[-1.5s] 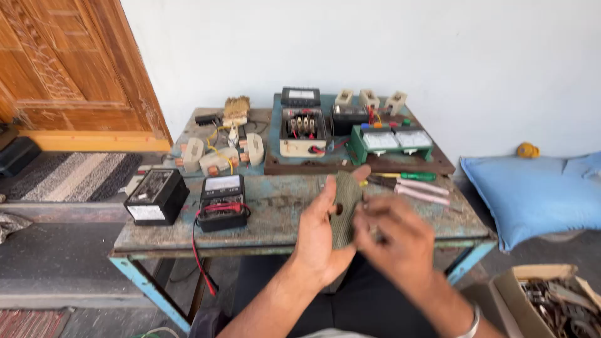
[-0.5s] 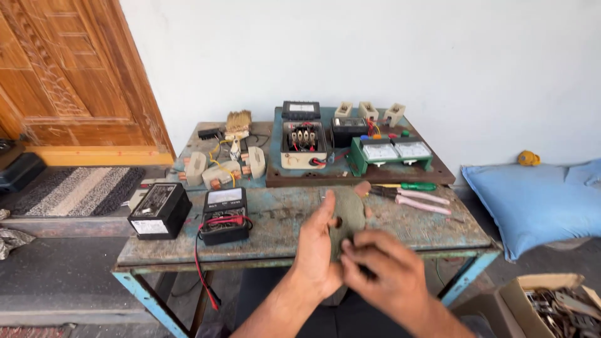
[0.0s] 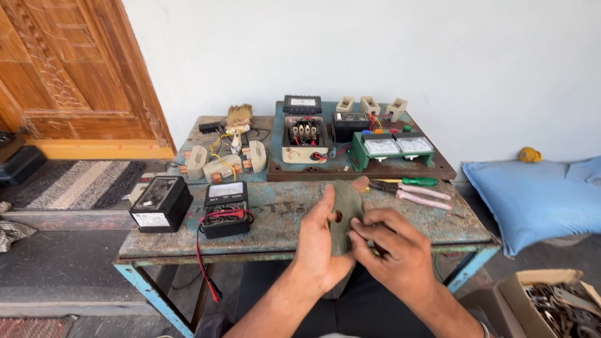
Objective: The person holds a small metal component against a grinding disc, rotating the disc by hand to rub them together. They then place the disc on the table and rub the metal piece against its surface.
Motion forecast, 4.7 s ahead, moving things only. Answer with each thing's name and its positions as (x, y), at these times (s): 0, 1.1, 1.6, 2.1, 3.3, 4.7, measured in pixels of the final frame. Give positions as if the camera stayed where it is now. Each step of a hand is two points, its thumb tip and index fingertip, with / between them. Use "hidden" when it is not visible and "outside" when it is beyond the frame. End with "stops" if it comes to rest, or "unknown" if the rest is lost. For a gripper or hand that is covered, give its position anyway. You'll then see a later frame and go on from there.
broken gray-green grinding disc: (345, 216) (351, 224) (351, 222) (350, 216) (372, 223) (358, 205)
small silver metal contact piece: hidden (361, 214) (375, 206) (379, 204) (387, 207) (376, 217)
left hand: (326, 187)/(363, 182) (325, 195)/(363, 191) (336, 192)/(362, 194) (351, 215)/(354, 195) (377, 221)/(381, 222) (360, 201)/(368, 203)
right hand: (352, 233)/(358, 224) (376, 212)/(367, 213) (388, 206)/(379, 204) (393, 199)/(385, 208) (398, 210)/(397, 199) (387, 221)/(388, 220)

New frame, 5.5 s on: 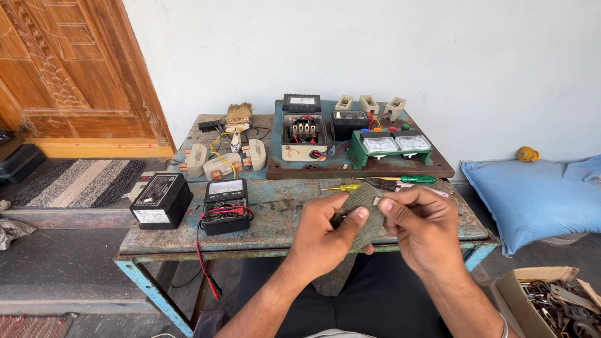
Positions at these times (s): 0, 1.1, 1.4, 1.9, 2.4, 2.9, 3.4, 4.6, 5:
broken gray-green grinding disc: (362, 215) (369, 217) (364, 212) (358, 212) (354, 208) (351, 203) (366, 216) (345, 204) (359, 209)
small silver metal contact piece: (377, 201) (383, 198) (379, 202) (373, 203) (370, 212) (369, 219) (381, 205) (360, 220) (374, 207)
left hand: (367, 210)/(370, 218) (372, 212)/(377, 214) (368, 211)/(374, 210) (363, 205)/(361, 219) (355, 203)/(363, 203) (355, 198)/(362, 203) (370, 210)/(377, 214) (348, 197)/(351, 207) (361, 208)/(367, 211)
right hand: (390, 204)/(388, 201) (396, 202)/(395, 200) (392, 204)/(390, 200) (385, 206)/(384, 204) (381, 216)/(381, 214) (381, 216)/(382, 216) (394, 209)/(393, 208) (371, 219)/(371, 219) (387, 208)/(385, 205)

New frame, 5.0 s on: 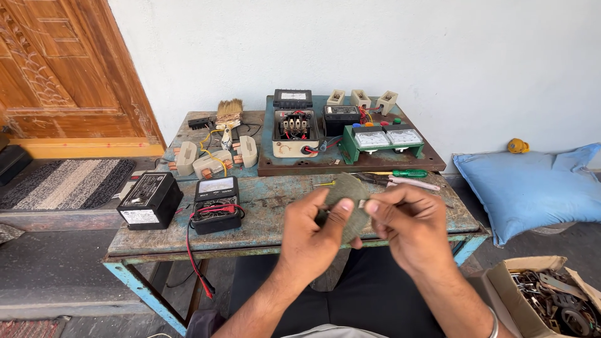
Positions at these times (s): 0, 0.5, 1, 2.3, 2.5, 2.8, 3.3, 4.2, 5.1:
broken gray-green grinding disc: (347, 207) (336, 198) (343, 209) (328, 195) (326, 192) (345, 206) (332, 196) (344, 202) (347, 205)
small silver metal contact piece: (362, 204) (355, 213) (358, 207) (353, 213) (353, 216) (363, 199) (348, 214) (360, 198) (362, 193)
left hand: (349, 205)/(355, 208) (335, 194)/(343, 196) (347, 207)/(353, 207) (331, 189)/(333, 200) (327, 186)/(329, 199) (349, 202)/(349, 210) (336, 188)/(341, 199) (347, 196)/(351, 200) (350, 201)/(357, 203)
right hand: (375, 204)/(373, 201) (367, 216)/(367, 214) (370, 207)/(369, 204) (363, 211)/(363, 207) (363, 213)/(364, 214) (376, 201)/(376, 200) (358, 215)/(358, 216) (373, 200)/(375, 200) (375, 195)/(375, 196)

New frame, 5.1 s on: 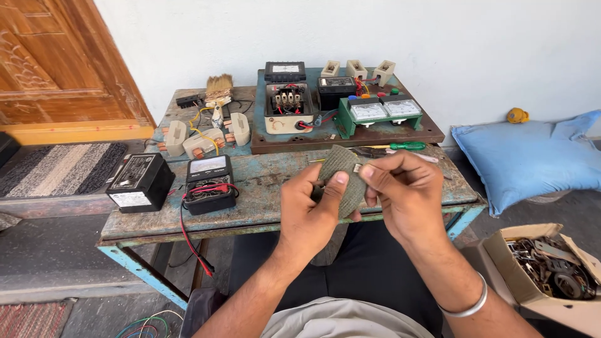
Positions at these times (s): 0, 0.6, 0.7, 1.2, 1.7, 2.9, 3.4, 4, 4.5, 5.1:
broken gray-green grinding disc: (342, 181) (336, 179) (341, 180) (340, 181) (344, 183) (341, 178) (333, 179) (383, 169) (375, 178) (399, 168)
small silver metal contact piece: (358, 168) (354, 176) (359, 172) (387, 159) (377, 178) (364, 177) (345, 172) (338, 172) (342, 171) (347, 171)
left hand: (345, 177)/(353, 178) (341, 176)/(349, 176) (343, 176)/(351, 176) (346, 173)/(350, 180) (348, 180)/(354, 177) (353, 188)/(356, 165) (342, 176)/(346, 177) (332, 177)/(335, 180) (341, 174)/(346, 179) (340, 176)/(345, 176)
right hand: (371, 170)/(371, 171) (368, 176)/(368, 173) (372, 176)/(373, 174) (396, 166)/(408, 165) (380, 180)/(395, 189) (371, 183)/(381, 177) (371, 170)/(378, 166) (400, 148)/(393, 144) (386, 158)/(388, 146) (401, 152)/(396, 145)

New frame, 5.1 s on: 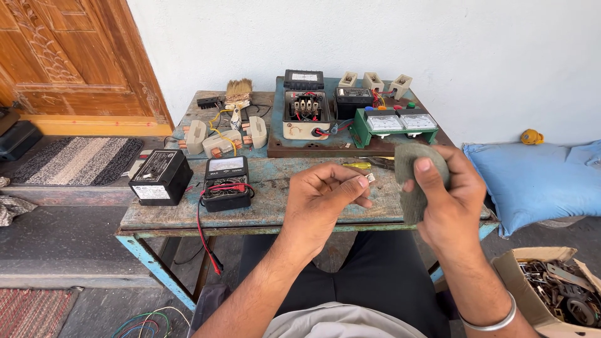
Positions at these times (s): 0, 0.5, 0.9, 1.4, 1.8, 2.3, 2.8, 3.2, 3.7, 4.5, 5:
broken gray-green grinding disc: (419, 178) (400, 197) (402, 189) (400, 199) (400, 198) (428, 201) (401, 196) (393, 199) (401, 189) (410, 191) (393, 172)
small silver metal contact piece: (369, 177) (365, 175) (372, 187) (372, 183) (372, 179) (371, 175) (368, 180) (362, 178) (381, 199) (374, 187) (375, 186)
left hand: (362, 182)/(366, 183) (356, 180)/(360, 180) (373, 193)/(373, 196) (369, 189)/(370, 191) (369, 193)/(370, 195) (364, 184)/(366, 181) (365, 185)/(366, 189) (360, 185)/(361, 189) (374, 194)/(374, 197) (367, 188)/(370, 189) (371, 193)/(371, 195)
right hand: (422, 164)/(417, 157) (392, 185)/(396, 164) (396, 176)/(401, 160) (390, 186)/(395, 167) (393, 186)/(397, 168) (423, 196)/(447, 169) (395, 195)/(409, 163) (385, 199)/(397, 169) (397, 189)/(410, 161) (411, 178)/(411, 162) (391, 161)/(396, 143)

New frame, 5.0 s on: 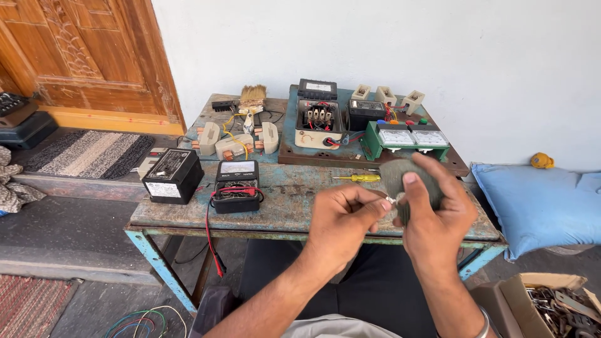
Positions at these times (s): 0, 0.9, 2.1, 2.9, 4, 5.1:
broken gray-green grinding disc: (410, 188) (413, 191) (428, 191) (407, 174) (410, 187) (400, 185)
small silver metal contact piece: (392, 200) (370, 184) (394, 210) hidden (386, 208) hidden
left hand: (387, 207)/(386, 209) (363, 187)/(364, 190) (388, 214)/(387, 219) (389, 216)/(387, 224) (379, 210)/(379, 217) (381, 208)/(380, 214)
right hand: (410, 176)/(415, 159) (415, 205)/(420, 202) (425, 202)/(436, 177) (409, 162)/(412, 167) (411, 171)/(416, 174) (400, 166)/(406, 167)

